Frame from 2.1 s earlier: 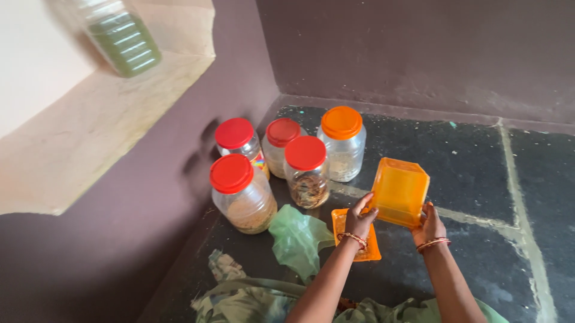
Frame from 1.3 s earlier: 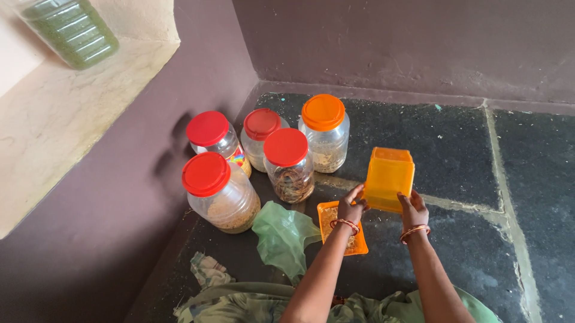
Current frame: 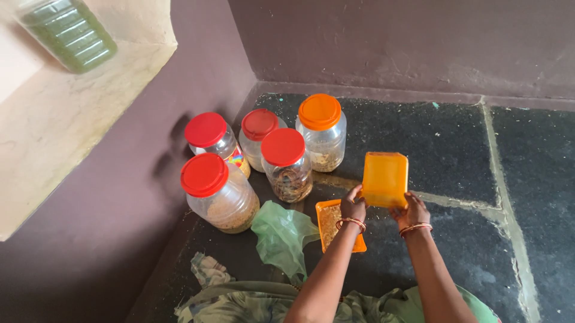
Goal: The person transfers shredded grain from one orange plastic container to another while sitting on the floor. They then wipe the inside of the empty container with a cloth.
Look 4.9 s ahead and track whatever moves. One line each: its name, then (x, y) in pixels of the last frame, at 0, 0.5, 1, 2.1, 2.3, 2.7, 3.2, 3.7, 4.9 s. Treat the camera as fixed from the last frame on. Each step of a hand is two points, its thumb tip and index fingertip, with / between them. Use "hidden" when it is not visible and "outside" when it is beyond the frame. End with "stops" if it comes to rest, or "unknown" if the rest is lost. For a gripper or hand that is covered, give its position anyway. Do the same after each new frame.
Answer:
tall orange plastic container: (385, 180) (382, 180) (390, 194) (376, 214) (375, 211) (360, 210) (365, 205) stops
shallow orange tray of shredded grain: (339, 227) (339, 227) (341, 224) (339, 226) (338, 226) (299, 229) (295, 227) stops
pale patterned wiping cloth: (209, 270) (209, 270) (209, 270) (209, 270) (209, 270) (209, 270) (209, 270) (207, 267) (312, 300)
left hand: (363, 198)/(361, 183) (362, 202)/(362, 187) (327, 228)/(326, 221) (328, 233)/(318, 225) (323, 236)/(317, 220) (285, 243)/(281, 234) (207, 246)/(207, 238) (213, 269)/(215, 263) (308, 239)/(306, 225)
right hand: (406, 193)/(407, 190) (406, 199)/(406, 194) (416, 182)/(416, 178) (379, 211)/(371, 198) (376, 215)/(368, 200) (354, 227)/(340, 219) (360, 231)/(351, 214) (363, 235)/(360, 219) (365, 228)/(359, 211)

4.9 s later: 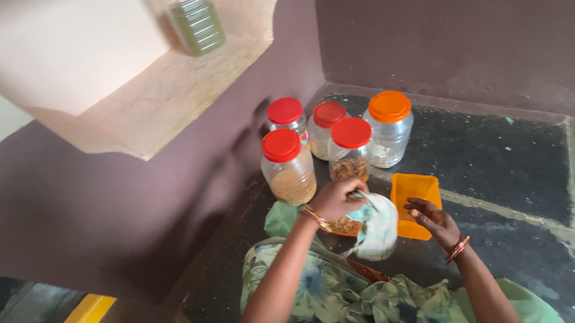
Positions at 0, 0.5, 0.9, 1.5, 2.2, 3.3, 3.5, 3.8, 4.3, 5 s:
tall orange plastic container: (416, 203) (416, 203) (416, 203) (396, 205) (400, 214) (387, 200) (389, 204) (390, 204) (394, 206) (389, 208)
pale patterned wiping cloth: (376, 224) (441, 210) (486, 208) (431, 222) (430, 216) (412, 189) (406, 184) (408, 185) (419, 187) (406, 179)
left hand: (366, 202)/(366, 192) (383, 208)/(379, 204) (419, 239)/(416, 213) (407, 222)/(404, 219) (393, 223)/(390, 214) (385, 213)/(385, 203) (385, 213)/(385, 202) (386, 214)/(385, 203) (389, 216)/(389, 204) (384, 216)/(384, 205)
right hand: (414, 214)/(409, 202) (465, 200)/(457, 194) (510, 204)/(518, 203) (437, 219)/(438, 207) (441, 209)/(442, 201) (388, 215)/(388, 203) (406, 200)/(407, 193) (413, 200)/(410, 191) (427, 195)/(425, 186) (408, 201)/(404, 191)

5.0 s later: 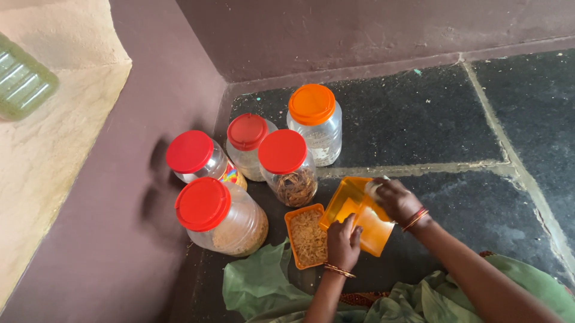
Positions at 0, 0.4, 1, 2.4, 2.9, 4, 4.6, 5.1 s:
tall orange plastic container: (361, 214) (364, 219) (359, 210) (368, 231) (369, 233) (370, 227) stops
pale patterned wiping cloth: (375, 189) (375, 202) (384, 205) (378, 204) (381, 211) (386, 194) (376, 197) (381, 196)
left hand: (360, 227)/(354, 214) (364, 229)/(359, 215) (359, 230)/(352, 224) (359, 226)/(353, 227) (362, 230)/(359, 226) (354, 221)/(348, 211) (360, 219)/(354, 210) (358, 219)/(353, 207)
right hand: (377, 200)/(371, 191) (375, 209)/(370, 196) (367, 232)/(356, 220) (367, 226)/(360, 215) (366, 234)/(357, 220) (372, 216)/(365, 206) (378, 207)/(372, 195) (380, 204)/(372, 193)

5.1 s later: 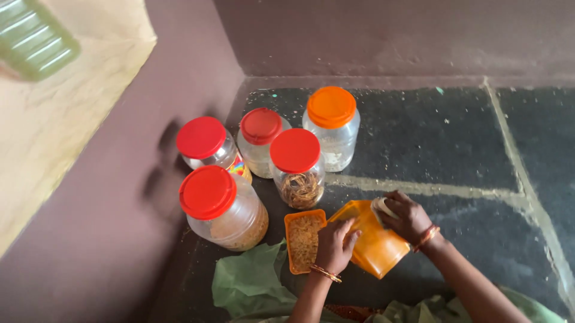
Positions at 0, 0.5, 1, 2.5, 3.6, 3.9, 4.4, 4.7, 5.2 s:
tall orange plastic container: (370, 239) (372, 235) (361, 226) (366, 232) (365, 231) (380, 225) (375, 230) (373, 228) (370, 228)
pale patterned wiping cloth: (384, 208) (379, 204) (376, 207) (381, 203) (388, 208) (393, 205) (411, 214) (404, 206) (387, 201)
left hand: (358, 231)/(355, 218) (359, 229)/(354, 213) (365, 237)/(342, 213) (373, 242)/(350, 220) (369, 242)/(345, 218) (361, 241)/(351, 219) (362, 234)/(354, 230) (360, 232)/(353, 229) (362, 234)/(355, 226)
right hand: (382, 216)/(375, 204) (377, 213)/(374, 200) (374, 215)/(369, 204) (378, 223)/(366, 216) (363, 227)/(356, 215) (392, 217)/(387, 200) (402, 203)/(400, 193) (400, 201)/(400, 192) (384, 208)/(384, 198)

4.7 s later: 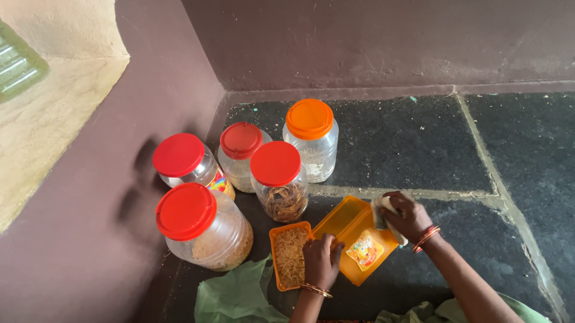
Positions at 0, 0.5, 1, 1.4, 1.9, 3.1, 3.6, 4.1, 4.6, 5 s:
pale patterned wiping cloth: (385, 216) (369, 212) (361, 219) (386, 228) (365, 218) (369, 227) (364, 225) (384, 234) (364, 228) (381, 230)
right hand: (382, 211)/(381, 202) (366, 218)/(366, 208) (357, 227)/(351, 218) (375, 215)/(377, 205) (367, 228)/(362, 217) (365, 218)/(368, 211) (363, 219)/(363, 211) (352, 237)/(347, 230) (365, 215)/(359, 205) (350, 250)/(340, 237)

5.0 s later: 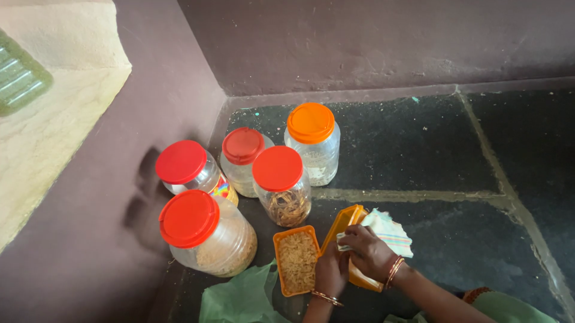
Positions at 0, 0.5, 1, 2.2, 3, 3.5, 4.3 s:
tall orange plastic container: (353, 242) (355, 247) (353, 246) (357, 246) (357, 246) (371, 254) (379, 249)
pale patterned wiping cloth: (385, 232) (366, 243) (368, 243) (372, 231) (383, 231) (366, 223) (384, 213)
left hand: (348, 251)/(341, 247) (349, 251)/(340, 247) (349, 251)/(342, 244) (349, 249)/(341, 242) (350, 249)/(343, 241) (355, 255)/(345, 248) (360, 260)/(345, 251)
right hand: (354, 253)/(343, 240) (365, 223)/(360, 213) (357, 233)/(353, 223) (367, 226)/(363, 216) (375, 216)/(371, 205) (365, 226)/(357, 218) (375, 222)/(368, 215)

